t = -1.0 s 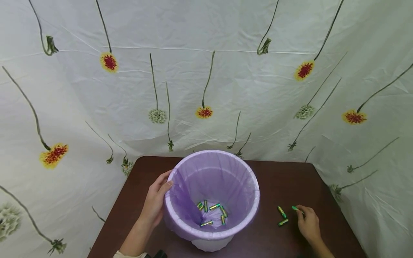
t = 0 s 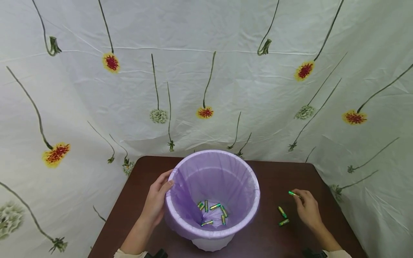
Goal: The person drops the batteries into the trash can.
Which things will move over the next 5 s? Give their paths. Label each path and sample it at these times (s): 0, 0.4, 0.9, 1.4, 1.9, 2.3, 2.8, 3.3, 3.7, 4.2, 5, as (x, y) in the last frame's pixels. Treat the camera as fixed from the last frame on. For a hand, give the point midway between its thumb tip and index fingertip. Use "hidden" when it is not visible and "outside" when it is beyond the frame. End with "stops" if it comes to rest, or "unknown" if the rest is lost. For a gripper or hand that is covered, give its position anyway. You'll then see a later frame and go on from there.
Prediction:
green and gold battery: (294, 194) (288, 188) (282, 179) (277, 173) (265, 166) (250, 164) (232, 162) hidden hidden hidden hidden
right hand: (284, 193) (279, 187) (273, 179) (267, 172) (255, 165) (239, 164) (221, 162) (228, 157) (238, 160) (252, 163) (269, 170)

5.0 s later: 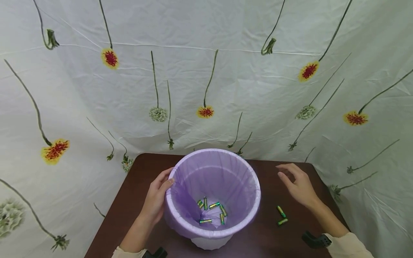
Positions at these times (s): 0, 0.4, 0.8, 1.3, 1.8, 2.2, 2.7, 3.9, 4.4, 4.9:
green and gold battery: (283, 221) (283, 221) (283, 221) (283, 221) (282, 222) (283, 224) (285, 219) (282, 192) (279, 179) (271, 167)
right hand: (269, 170) (273, 177) (273, 186) (273, 206) (273, 220) (272, 224) (275, 218) (272, 192) (269, 179) (261, 167)

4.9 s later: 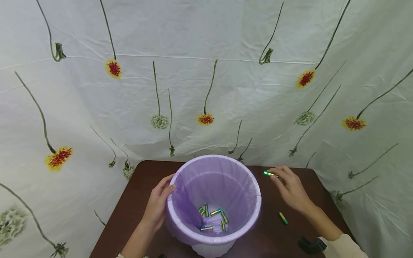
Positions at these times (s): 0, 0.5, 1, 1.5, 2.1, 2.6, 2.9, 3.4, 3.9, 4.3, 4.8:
green and gold battery: (270, 174) (254, 165) (233, 166) (221, 221) stops
right hand: (260, 175) (244, 166) (223, 166) (219, 159) (233, 164) (246, 165) (253, 167) (264, 173) (273, 185) (277, 200) (275, 216)

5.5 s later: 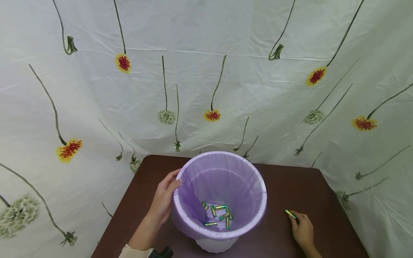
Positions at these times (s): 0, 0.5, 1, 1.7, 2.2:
green and gold battery: (290, 214) (288, 203) (290, 187) (277, 164) (255, 162)
right hand: (282, 214) (279, 202) (280, 185) (265, 163) (242, 162)

